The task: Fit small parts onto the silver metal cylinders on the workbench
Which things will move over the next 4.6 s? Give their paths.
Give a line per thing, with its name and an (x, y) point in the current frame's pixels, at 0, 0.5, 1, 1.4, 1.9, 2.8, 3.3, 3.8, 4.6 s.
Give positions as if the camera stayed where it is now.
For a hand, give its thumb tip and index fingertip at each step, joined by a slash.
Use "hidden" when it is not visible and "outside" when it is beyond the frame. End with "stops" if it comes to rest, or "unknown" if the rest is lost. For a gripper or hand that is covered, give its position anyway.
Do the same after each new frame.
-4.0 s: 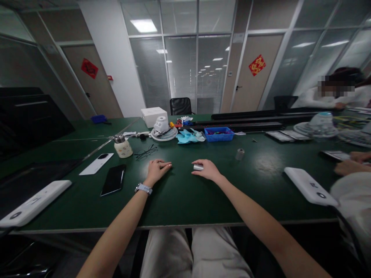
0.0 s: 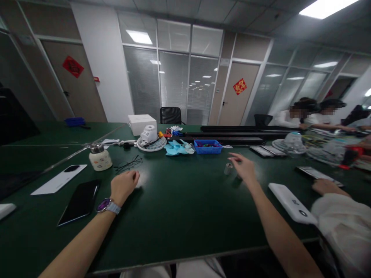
silver metal cylinder: (228, 168) (228, 168) (228, 168) (229, 167) (185, 180) (193, 181) (195, 177) (201, 183) (233, 172)
small dark metal part: (229, 158) (241, 167) hidden hidden hidden hidden hidden hidden hidden
left hand: (139, 173)/(135, 180) (138, 174)/(133, 182) (137, 174)/(134, 182) (142, 175)/(138, 182) (180, 179)/(182, 176) (163, 184)/(161, 175) (154, 171)/(155, 172) (155, 172)/(156, 174) (156, 173)/(157, 174)
right hand: (229, 160)/(227, 156) (242, 166)/(241, 163) (240, 165)/(242, 161) (224, 165)/(229, 158) (179, 185)/(180, 169) (188, 188)/(191, 174) (193, 177)/(195, 173) (199, 172)/(193, 174) (220, 162)/(223, 157)

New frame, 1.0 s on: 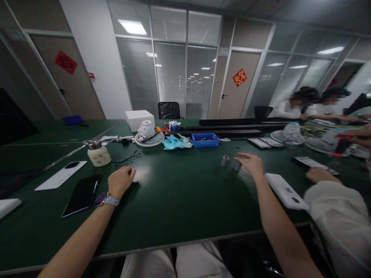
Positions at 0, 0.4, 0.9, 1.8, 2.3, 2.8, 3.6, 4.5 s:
silver metal cylinder: (225, 161) (225, 160) (181, 172) (190, 173) (191, 169) (197, 174) (230, 163) (229, 163)
left hand: (135, 168)/(132, 175) (140, 168)/(137, 176) (176, 172)/(179, 168) (160, 177)/(159, 168) (151, 165)/(153, 166) (152, 166)/(154, 167) (153, 166)/(155, 167) (149, 165)/(150, 167)
right hand: (236, 157)/(238, 153) (220, 158)/(226, 151) (176, 177)/(176, 162) (185, 180)/(188, 167) (189, 170)/(191, 165) (195, 165)/(189, 166) (217, 154)/(220, 150) (162, 191)/(159, 179)

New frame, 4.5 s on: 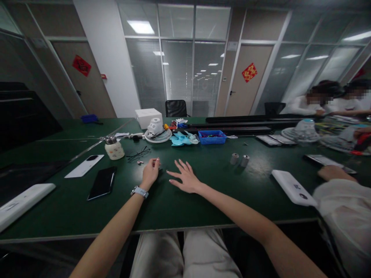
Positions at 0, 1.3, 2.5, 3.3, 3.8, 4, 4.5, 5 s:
silver metal cylinder: (245, 161) hidden (247, 159) (182, 170) (167, 166) (165, 165) stops
silver metal cylinder: (234, 159) (234, 159) (234, 159) (234, 159) (234, 159) (223, 156) (236, 151) (238, 153)
left hand: (159, 159)/(159, 160) (161, 160)/(161, 162) (161, 161)/(161, 162) (179, 168)/(180, 162) (175, 166)/(173, 160) (172, 165)/(169, 158) stops
right hand: (171, 182)/(168, 171) (231, 154)/(235, 153) (241, 159)/(246, 156) (176, 176)/(176, 166) (215, 157)/(217, 148) (219, 159)/(220, 151) (234, 149)/(239, 147) (235, 153)/(244, 147)

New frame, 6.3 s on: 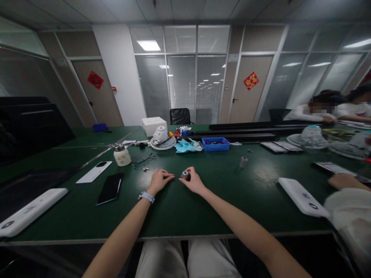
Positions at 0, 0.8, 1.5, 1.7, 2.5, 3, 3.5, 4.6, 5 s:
silver metal cylinder: (186, 175) (200, 168) (242, 164) (246, 167) (239, 163) stops
silver metal cylinder: (243, 162) (243, 162) (243, 162) (243, 162) (243, 162) (243, 162) (243, 162) (246, 156) (190, 168)
small dark metal part: hidden (173, 177) (173, 177) (173, 177) (190, 172) (248, 163) (246, 166) hidden hidden
left hand: (173, 176)/(173, 175) (159, 169)/(162, 175) (160, 170)/(162, 177) (161, 170)/(163, 177) (164, 166)/(165, 173) (166, 167)/(165, 174) (167, 169)/(166, 175) (170, 167)/(170, 171) (185, 168)/(187, 165)
right hand: (181, 179)/(185, 172) (201, 164)/(201, 164) (237, 165)/(243, 161) (239, 166)/(250, 163) (192, 171)/(190, 170) (249, 164)/(247, 164) (245, 171)/(245, 164) (236, 158)/(239, 152) (185, 174)/(186, 166)

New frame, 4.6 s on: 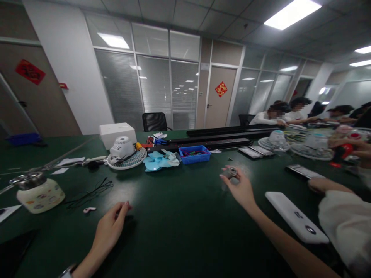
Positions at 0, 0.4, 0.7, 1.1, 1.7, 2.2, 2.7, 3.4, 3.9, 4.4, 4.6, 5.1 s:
silver metal cylinder: (232, 174) (162, 200) (161, 203) (161, 204) (160, 204) (167, 196) (237, 173) (230, 177) stops
small dark metal part: hidden hidden hidden hidden (141, 210) (139, 209) (137, 208) (137, 208) (184, 184) (231, 170) stops
left hand: (130, 203)/(132, 207) (154, 202)/(157, 194) (158, 200)/(161, 195) (160, 197)/(163, 199) (142, 204)/(144, 204) (138, 207)/(139, 197) (127, 198)/(132, 195) (110, 196)/(110, 196) (114, 196)/(112, 197) stops
right hand: (221, 177)/(224, 168) (154, 212)/(156, 196) (153, 217)/(156, 200) (153, 217)/(157, 202) (153, 216)/(155, 202) (162, 202)/(164, 193) (233, 171)/(234, 169) (150, 211)/(150, 197) (187, 188)/(185, 185) (232, 170)/(232, 169) stops

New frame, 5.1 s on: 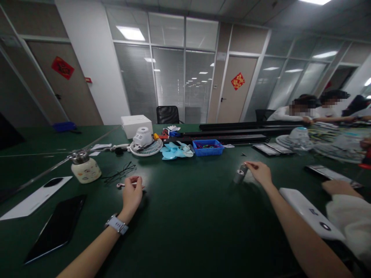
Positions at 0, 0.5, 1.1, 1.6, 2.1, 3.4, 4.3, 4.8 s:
silver metal cylinder: (239, 177) (239, 177) (198, 180) (174, 188) (175, 187) (235, 168) (238, 173) (238, 173)
small dark metal part: hidden hidden hidden hidden (159, 190) hidden (157, 192) (241, 164)
left hand: (142, 178)/(138, 178) (143, 178)/(139, 178) (161, 184)/(160, 178) (170, 183)/(172, 181) (158, 192)/(158, 188) (155, 187)/(155, 181) (150, 182)/(153, 181) (152, 183)/(153, 181)
right hand: (246, 163)/(246, 163) (244, 167)/(248, 160) (197, 185)/(194, 175) (168, 193)/(168, 185) (171, 194)/(171, 184) (228, 165)/(234, 164) (156, 192)/(158, 189) (241, 163)/(241, 163)

